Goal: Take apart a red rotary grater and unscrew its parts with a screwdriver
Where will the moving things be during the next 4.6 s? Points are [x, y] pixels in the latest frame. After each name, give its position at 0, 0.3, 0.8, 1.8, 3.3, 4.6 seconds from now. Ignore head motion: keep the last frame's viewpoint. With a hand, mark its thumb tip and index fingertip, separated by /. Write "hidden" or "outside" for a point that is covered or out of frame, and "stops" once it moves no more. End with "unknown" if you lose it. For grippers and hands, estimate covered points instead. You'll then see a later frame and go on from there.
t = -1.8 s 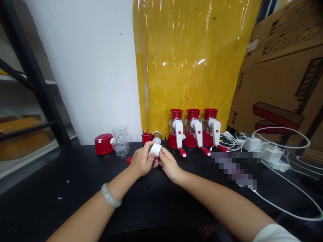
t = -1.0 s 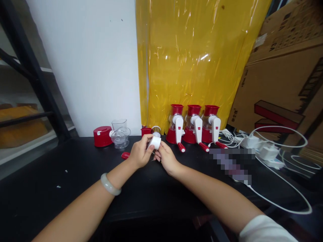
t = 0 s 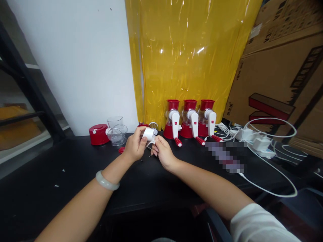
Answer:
white crank arm with red grip: [145, 138] [143, 138] [132, 138] [143, 139] [103, 157] [107, 153]
white crank cover plate: [150, 145] [150, 143] [157, 137] [158, 134] hidden [140, 152]
left hand: [146, 136]/[148, 129] [145, 135]/[147, 129] [132, 127]/[135, 126] [147, 142]/[148, 133] [106, 156]/[106, 150] [150, 159]/[154, 147]
right hand: [154, 136]/[156, 144] [154, 137]/[155, 145] [167, 128]/[168, 138] [162, 132]/[162, 138] [158, 135]/[159, 141] [148, 152]/[146, 150]

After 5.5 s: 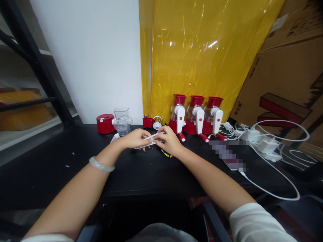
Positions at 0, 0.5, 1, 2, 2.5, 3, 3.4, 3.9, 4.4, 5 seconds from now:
small red plastic latch: hidden hidden [152, 138] [154, 139] [154, 141] [155, 144] hidden hidden hidden [150, 151]
left hand: [154, 144]/[152, 144] [151, 142]/[152, 143] [147, 139]/[148, 140] [147, 142]/[149, 142] [149, 142]/[150, 144] stops
right hand: [155, 140]/[154, 140] [156, 140]/[154, 140] [154, 150]/[153, 149] [157, 140]/[155, 132] [155, 142]/[153, 137] [154, 144]/[154, 140] [155, 145]/[154, 141] [155, 145]/[154, 141] [155, 146]/[154, 142] [153, 147]/[153, 138]

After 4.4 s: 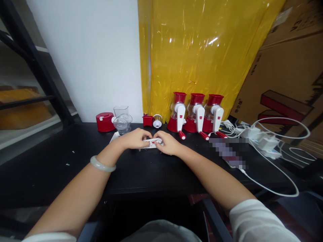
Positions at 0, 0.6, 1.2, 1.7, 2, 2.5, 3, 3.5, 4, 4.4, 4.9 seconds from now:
white crank arm with red grip: [114, 138] [114, 138] [114, 138] [114, 138] [114, 138] [109, 147] [110, 141] [111, 141] [111, 142] [108, 143] [106, 144]
white crank cover plate: [152, 142] [153, 141] [123, 123] [108, 132] [109, 133] [106, 134] [112, 136] [113, 136] [114, 137] [113, 138] [112, 140]
left hand: [150, 145]/[152, 144] [150, 143]/[149, 145] [123, 129]/[120, 127] [117, 134]/[105, 139] [118, 140]/[104, 137] [118, 140]/[99, 137] [117, 141]/[106, 140] [115, 142]/[108, 141] [115, 143]/[109, 141] [116, 144]/[109, 140] [117, 144]/[110, 140]
right hand: [156, 144]/[154, 141] [154, 145]/[153, 136] [162, 154]/[156, 145] [157, 151]/[157, 151] [154, 151]/[153, 152] [150, 154]/[151, 151] [149, 153]/[150, 151] [150, 153]/[150, 151] [146, 150]/[146, 148] [120, 138]/[124, 138] [118, 139]/[119, 139]

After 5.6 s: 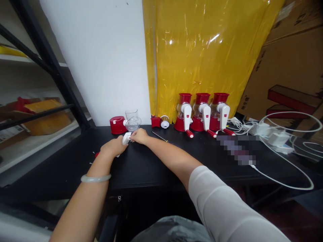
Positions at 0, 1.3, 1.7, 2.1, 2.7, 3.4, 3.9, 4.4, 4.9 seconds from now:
clear plastic grater housing: [133, 121] [135, 118] [140, 106] [154, 108] [148, 115] [145, 119] [142, 119] [139, 116] [135, 116]
black and yellow screwdriver: [161, 137] [161, 137] [161, 137] [161, 137] [161, 137] [166, 140] [167, 140] [168, 129] [185, 111]
left hand: [128, 144]/[123, 141] [130, 136]/[119, 132] [130, 142]/[123, 140] [128, 143]/[123, 142] [158, 123]/[146, 114] [137, 115]/[144, 114] [134, 117]/[142, 115] [129, 115]/[139, 114] [134, 117]/[135, 115]
right hand: [130, 139]/[130, 139] [129, 114]/[138, 101] [134, 104]/[140, 83] [148, 107]/[149, 82] [140, 111]/[146, 94] [165, 146]/[172, 144] [171, 146]/[173, 145] [170, 135]/[173, 134] [194, 113]/[195, 112]

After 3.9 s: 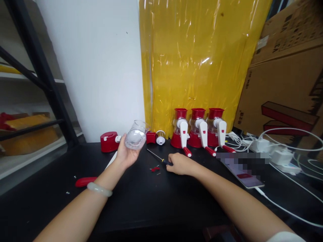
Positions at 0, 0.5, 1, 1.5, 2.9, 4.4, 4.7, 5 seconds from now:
clear plastic grater housing: [136, 136] [132, 133] [128, 133] [136, 137] stops
black and yellow screwdriver: [163, 160] [164, 147] [181, 128] [184, 139] [180, 144] [178, 144] stops
left hand: [127, 134]/[136, 132] [121, 132]/[133, 130] [127, 134]/[129, 132] [137, 139]/[137, 137] [139, 139]/[140, 139] [139, 140]/[139, 141] stops
right hand: [167, 167]/[170, 165] [167, 154]/[170, 153] [191, 130]/[192, 129] [196, 134]/[198, 138] [193, 137]/[196, 142] [189, 142]/[191, 143] [195, 136]/[191, 144] [193, 137]/[192, 144]

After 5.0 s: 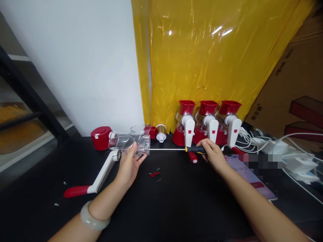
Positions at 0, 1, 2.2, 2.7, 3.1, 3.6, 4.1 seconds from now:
clear plastic grater housing: [133, 141] [139, 140] [146, 148] [150, 151] stops
black and yellow screwdriver: [183, 149] [189, 143] [193, 141] [194, 139] stops
left hand: [136, 143]/[136, 143] [122, 140]/[137, 140] [141, 142]/[141, 143] [143, 144]/[141, 147] [145, 145]/[144, 149] [146, 145]/[143, 149] [145, 146]/[139, 149]
right hand: [201, 141]/[198, 147] [208, 138]/[207, 141] [212, 136]/[214, 140] [213, 134]/[214, 139] [215, 131]/[215, 137] [216, 130]/[216, 136] [214, 132]/[215, 135]

